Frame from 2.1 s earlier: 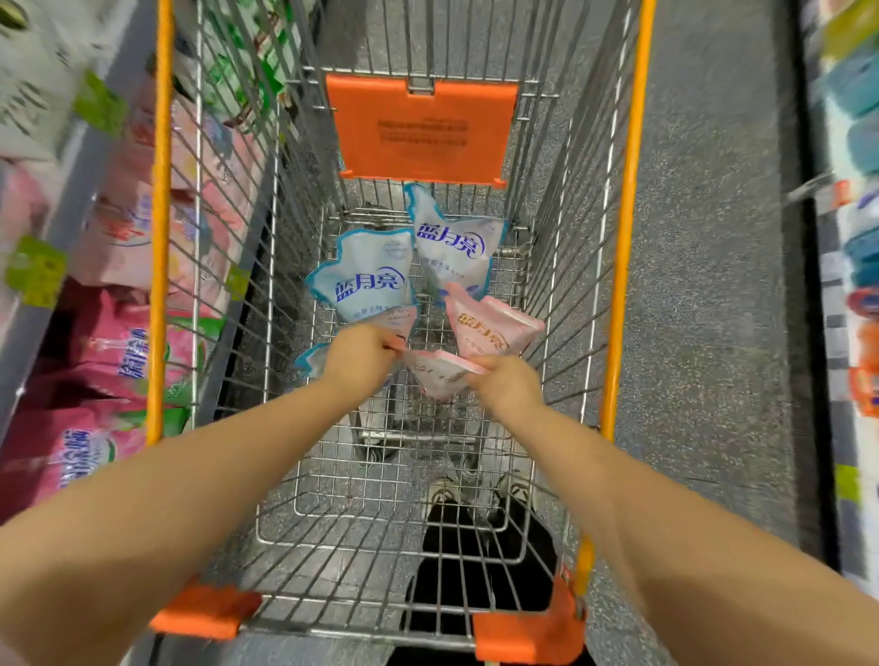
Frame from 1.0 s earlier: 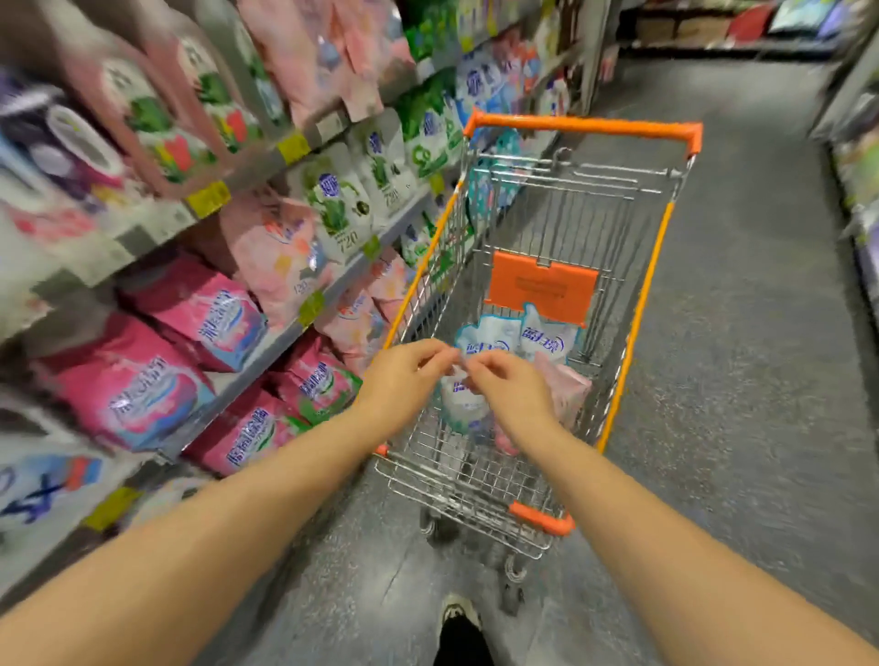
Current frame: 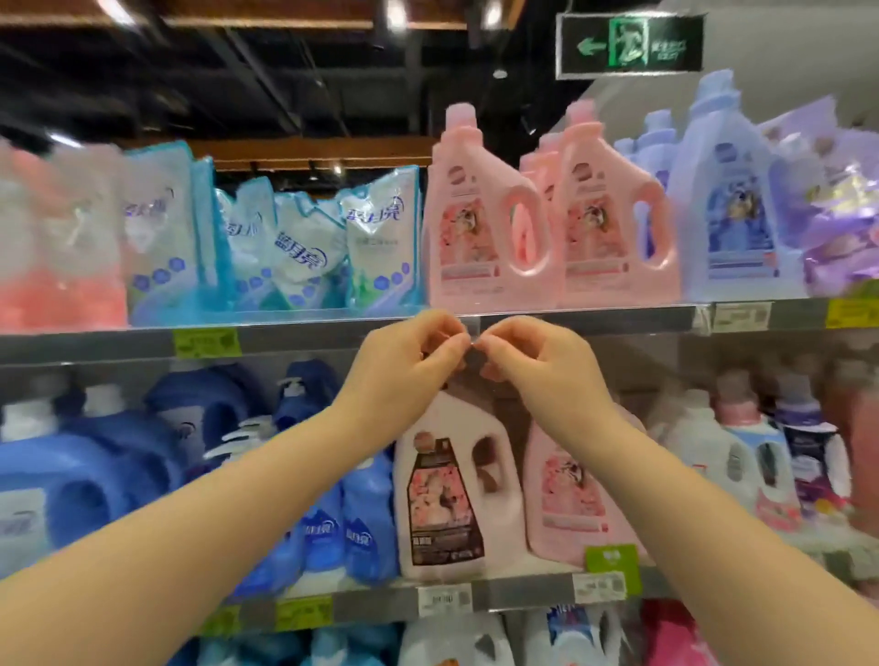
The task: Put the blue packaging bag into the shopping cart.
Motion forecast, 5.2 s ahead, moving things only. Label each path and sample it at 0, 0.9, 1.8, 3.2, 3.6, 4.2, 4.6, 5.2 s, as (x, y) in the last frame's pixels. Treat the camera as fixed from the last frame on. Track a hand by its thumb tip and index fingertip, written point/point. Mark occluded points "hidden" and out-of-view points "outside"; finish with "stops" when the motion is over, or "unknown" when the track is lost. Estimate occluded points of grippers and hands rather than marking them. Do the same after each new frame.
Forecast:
blue and white detergent pouch: (308, 257) (308, 257) (289, 260) outside hidden hidden outside outside
left hand: (466, 334)/(475, 348) (296, 238)/(262, 191) (281, 239)/(269, 219) outside unknown
right hand: (480, 337)/(471, 352) (313, 229)/(318, 209) (278, 201)/(286, 203) outside unknown

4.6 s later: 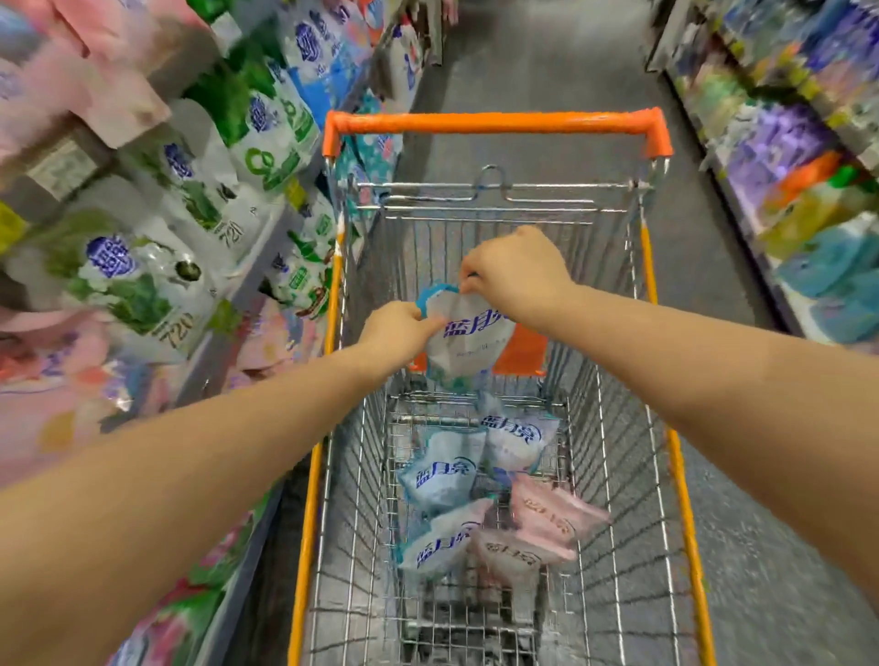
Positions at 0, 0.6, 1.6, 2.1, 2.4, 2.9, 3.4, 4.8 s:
blue and white detergent pouch: (468, 336) (435, 408) (422, 419) stops
left hand: (440, 315)/(420, 338) (402, 388)/(404, 372) (404, 407)/(409, 392) (373, 495)/(380, 477) unknown
right hand: (461, 271)/(467, 273) (426, 367)/(427, 373) (441, 387)/(441, 384) (400, 467)/(390, 462) unknown

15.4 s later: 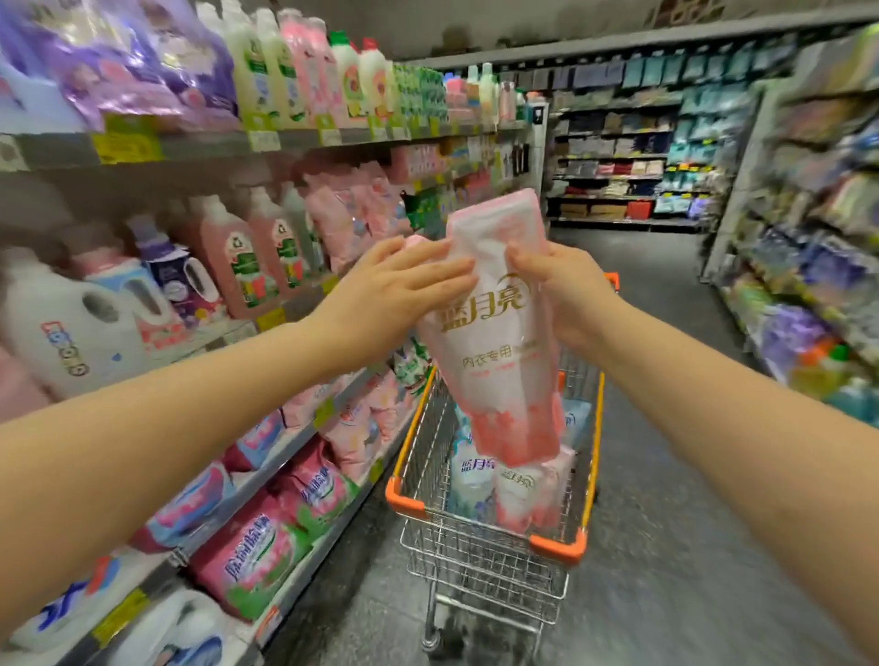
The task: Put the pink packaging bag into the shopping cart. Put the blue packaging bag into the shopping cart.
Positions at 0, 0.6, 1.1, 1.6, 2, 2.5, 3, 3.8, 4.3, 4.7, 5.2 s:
pink and white detergent pouch: (492, 334) (519, 345) (524, 393) (567, 355) (563, 393) (552, 431) (552, 437) (546, 427) stops
left hand: (407, 297)/(465, 277) (509, 319)/(511, 305) (520, 369)/(511, 365) (559, 335)/(552, 334) (560, 380)/(556, 379) (551, 425)/(547, 425) (553, 433)/(552, 433) (528, 315)/(531, 318) (306, 240)/(325, 234) outside unknown
right hand: (502, 253)/(488, 255) (530, 328)/(524, 328) (537, 377)/(530, 376) (576, 344)/(573, 346) (576, 386)/(578, 394) (573, 423)/(569, 428) (559, 422)/(565, 430) (532, 322)/(533, 319) (391, 223)/(396, 228) outside unknown

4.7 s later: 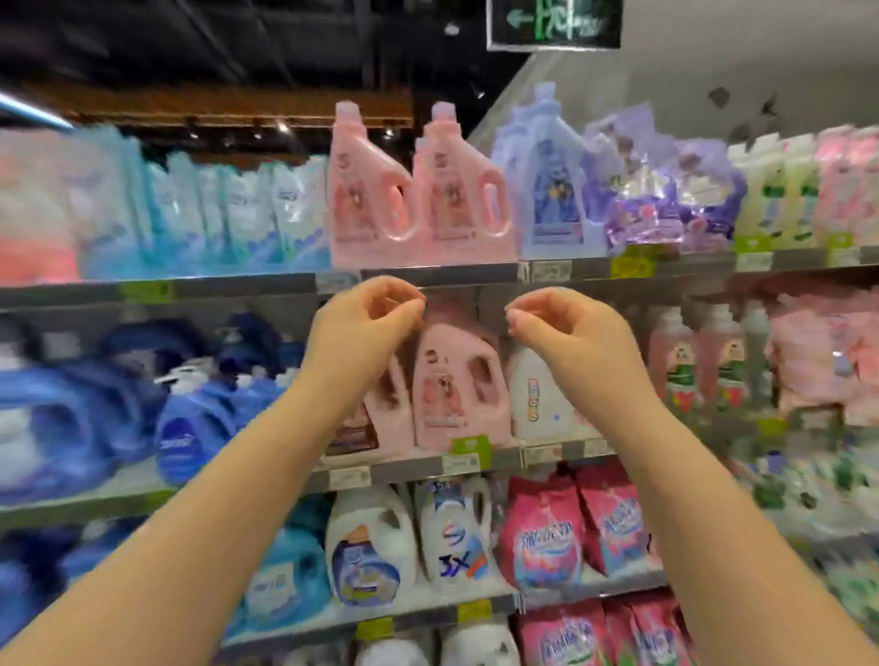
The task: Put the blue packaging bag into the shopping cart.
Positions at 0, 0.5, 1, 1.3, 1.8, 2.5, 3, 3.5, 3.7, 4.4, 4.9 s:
blue and white detergent pouch: (302, 213) (302, 213) (302, 213) (302, 213) (296, 222) (268, 202) (234, 180) (180, 149) (192, 177) (698, 390) outside
left hand: (426, 302)/(436, 307) (183, 246)/(184, 249) (241, 217)/(224, 190) (282, 212)/(254, 190) (299, 223)/(280, 210) (267, 209)/(258, 190) (232, 183)/(214, 157) (181, 155)/(159, 119) (201, 189)/(182, 152) (667, 409)/(651, 353) outside
right hand: (504, 311)/(501, 319) (243, 248)/(238, 250) (268, 199)/(294, 180) (294, 196)/(325, 181) (306, 209)/(332, 196) (277, 193)/(291, 181) (244, 165)/(261, 148) (195, 138)/(219, 111) (210, 170)/(222, 141) (717, 365)/(736, 345) outside

